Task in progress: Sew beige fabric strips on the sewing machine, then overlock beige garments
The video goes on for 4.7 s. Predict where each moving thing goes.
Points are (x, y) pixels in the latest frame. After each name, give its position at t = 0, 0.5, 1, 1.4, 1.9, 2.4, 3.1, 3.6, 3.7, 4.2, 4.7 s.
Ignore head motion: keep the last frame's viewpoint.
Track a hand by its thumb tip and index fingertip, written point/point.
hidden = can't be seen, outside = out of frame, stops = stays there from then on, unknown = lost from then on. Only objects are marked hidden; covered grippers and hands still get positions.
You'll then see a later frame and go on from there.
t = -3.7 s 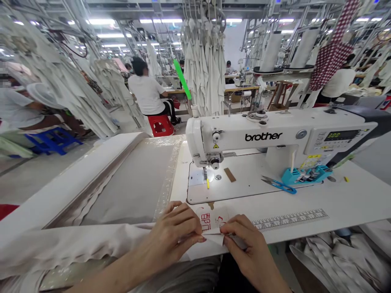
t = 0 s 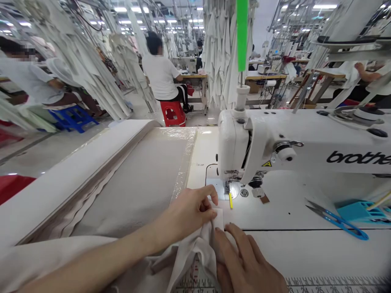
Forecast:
long beige fabric strip: (125, 262) (143, 256) (154, 243) (144, 256) (149, 250) (152, 250) (153, 247) (153, 247) (152, 248) (147, 246) (123, 261)
left hand: (213, 212)/(215, 209) (217, 196)/(216, 196) (222, 187)/(222, 184) (218, 208)/(226, 212) (212, 217)/(221, 224) (215, 217)/(231, 216) (214, 208)/(228, 214) (206, 207)/(225, 216) (205, 210)/(226, 217) (207, 191)/(224, 191) (195, 195)/(188, 194)
right hand: (233, 254)/(218, 233) (225, 235)/(220, 215) (230, 223)/(224, 212) (229, 222)/(227, 218) (226, 246)/(222, 226) (232, 239)/(229, 229) (252, 215)/(231, 206) (248, 227)/(226, 215) (250, 232)/(227, 218) (249, 212)/(228, 196) (241, 207)/(226, 197)

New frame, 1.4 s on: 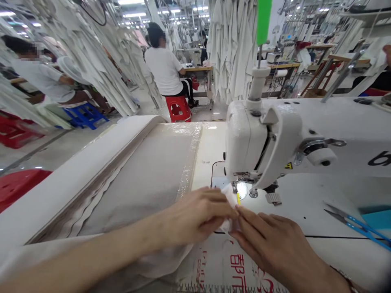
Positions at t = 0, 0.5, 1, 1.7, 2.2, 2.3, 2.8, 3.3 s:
long beige fabric strip: (147, 264) (153, 257) (156, 257) (157, 254) (157, 253) (156, 254) (151, 250) (128, 264)
left hand: (226, 212)/(235, 216) (220, 222)/(230, 230) (223, 222)/(240, 221) (222, 211)/(237, 218) (212, 210)/(234, 221) (211, 213)/(234, 221) (214, 192)/(232, 192) (201, 196)/(193, 195)
right hand: (239, 229)/(236, 223) (236, 255)/(230, 231) (241, 246)/(238, 234) (264, 220)/(240, 209) (259, 233)/(234, 219) (262, 238)/(235, 222) (260, 216)/(236, 198) (252, 211)/(235, 199)

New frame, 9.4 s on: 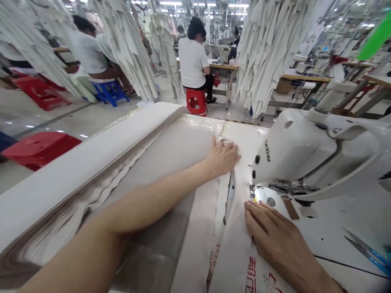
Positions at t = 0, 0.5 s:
long beige fabric strip: (235, 208) (224, 229)
left hand: (239, 156)/(236, 151) (190, 199)/(200, 184)
right hand: (264, 220)/(243, 215) outside

